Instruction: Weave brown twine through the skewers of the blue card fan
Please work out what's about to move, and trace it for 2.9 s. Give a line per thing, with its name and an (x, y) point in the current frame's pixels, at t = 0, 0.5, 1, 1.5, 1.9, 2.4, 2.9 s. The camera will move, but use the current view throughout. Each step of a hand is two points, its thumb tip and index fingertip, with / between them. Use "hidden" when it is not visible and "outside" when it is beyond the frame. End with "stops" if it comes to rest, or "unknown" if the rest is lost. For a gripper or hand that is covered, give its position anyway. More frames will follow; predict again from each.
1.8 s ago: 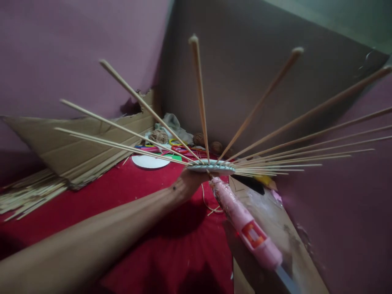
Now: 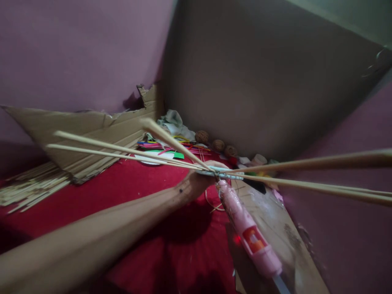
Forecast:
left hand: (224, 177)/(230, 170) (228, 178)/(233, 174) (230, 182)/(233, 174) (236, 180)/(238, 175) (231, 178)/(235, 176) (231, 182)/(236, 175) (230, 180)/(232, 176)
right hand: (225, 206)/(216, 198) (211, 183)/(204, 179) (219, 199)/(211, 190) (221, 231)/(222, 212) (221, 234)/(221, 210) (218, 190)/(207, 190) (214, 197)/(212, 189)

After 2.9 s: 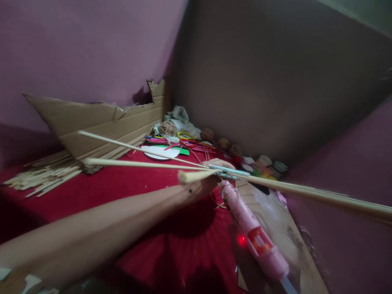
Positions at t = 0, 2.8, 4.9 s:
blue card fan with skewers: (228, 171) hidden (220, 154)
pink hot glue gun: (253, 229) (249, 229) (292, 221)
right hand: (220, 194)/(219, 186) (213, 205)/(205, 198) (292, 233)/(290, 221)

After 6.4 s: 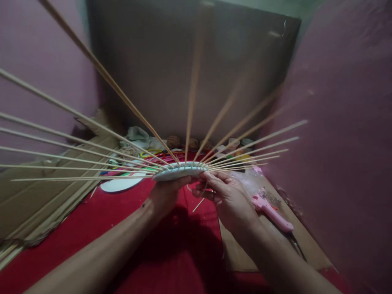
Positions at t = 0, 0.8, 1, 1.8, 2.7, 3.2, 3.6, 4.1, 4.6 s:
blue card fan with skewers: (180, 172) (193, 168) (208, 163) (212, 165) (219, 163) (222, 159) (222, 157) (215, 156) (212, 156)
brown twine strand: (205, 181) (202, 181) (205, 180) (208, 147) (196, 148) (189, 152) (191, 158) stops
left hand: (192, 178)/(196, 171) (195, 177)/(197, 186) (201, 192)/(198, 198) (204, 145)/(204, 146) (197, 148)/(196, 149) (186, 152)/(185, 157) (189, 159)/(189, 163) stops
right hand: (206, 174)/(202, 175) (202, 172)/(201, 171) (214, 167)/(213, 161) (214, 171)/(213, 160) (229, 170)/(227, 160) (242, 162)/(240, 156) (242, 156)/(237, 153) (235, 156)/(226, 150) (230, 156)/(221, 151)

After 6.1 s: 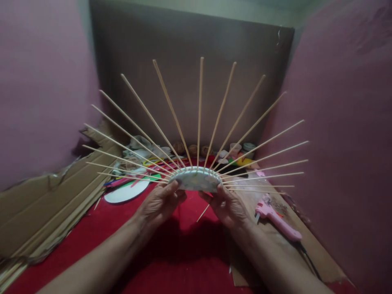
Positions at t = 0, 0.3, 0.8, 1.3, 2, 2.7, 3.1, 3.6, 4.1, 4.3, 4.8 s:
blue card fan with skewers: (195, 180) (195, 182) (190, 186) (191, 185) (202, 189) (205, 187) (193, 179) (181, 173) (179, 172) (174, 169) (170, 173)
brown twine strand: hidden hidden hidden hidden hidden hidden hidden hidden (170, 201) (170, 191) (185, 192)
short wooden skewer piece: (203, 213) (203, 213) (203, 213) (203, 213) (203, 213) (203, 213) (203, 213) (203, 213) (203, 213) (157, 229) hidden
left hand: (179, 182)/(179, 176) (178, 182)/(178, 179) (171, 184)/(171, 175) (173, 182)/(173, 176) (183, 193)/(187, 189) (186, 195)/(190, 186) (182, 186)/(181, 192) (176, 181)/(174, 183) (171, 178)/(170, 175) (167, 176)/(166, 174) (161, 175)/(163, 173)
right hand: (219, 184)/(219, 175) (217, 187)/(215, 178) (207, 201)/(205, 182) (208, 195)/(204, 182) (215, 193)/(214, 179) (224, 184)/(219, 179) (202, 201)/(200, 192) (208, 207)/(206, 212) (193, 219)/(181, 219) (162, 221)/(166, 218) (174, 234)/(171, 231)

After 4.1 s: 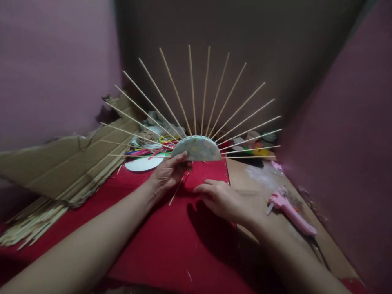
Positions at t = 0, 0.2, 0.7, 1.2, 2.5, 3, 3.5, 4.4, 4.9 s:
blue card fan with skewers: (196, 149) (192, 146) (187, 149) (191, 155) (187, 151) stops
brown twine strand: (186, 176) (186, 166) (202, 169) (223, 173) (218, 171) (217, 171) (217, 172) (219, 173) (221, 173)
left hand: (188, 154)/(187, 151) (185, 152)/(183, 149) (179, 150)/(181, 148) (182, 153)/(184, 153) (175, 146)/(179, 149) (174, 147)/(179, 147) (176, 147)/(179, 149) stops
right hand: (205, 196)/(194, 194) (176, 193)/(179, 191) (187, 205)/(183, 203) (232, 183)/(231, 180) (225, 183)/(219, 176) (223, 184)/(218, 178) (223, 183)/(218, 177) (226, 186)/(222, 180) (229, 188)/(225, 178)

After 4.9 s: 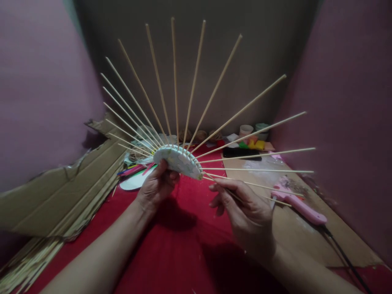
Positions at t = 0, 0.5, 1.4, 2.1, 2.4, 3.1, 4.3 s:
blue card fan with skewers: (178, 162) (181, 165) (185, 169) (186, 169) (186, 170) (186, 171) (183, 167)
left hand: (167, 158)/(168, 161) (171, 159)/(174, 163) (175, 168)/(179, 169) (177, 168)/(182, 170) (177, 168)/(182, 171) (178, 170)/(183, 173) (178, 174)/(182, 169)

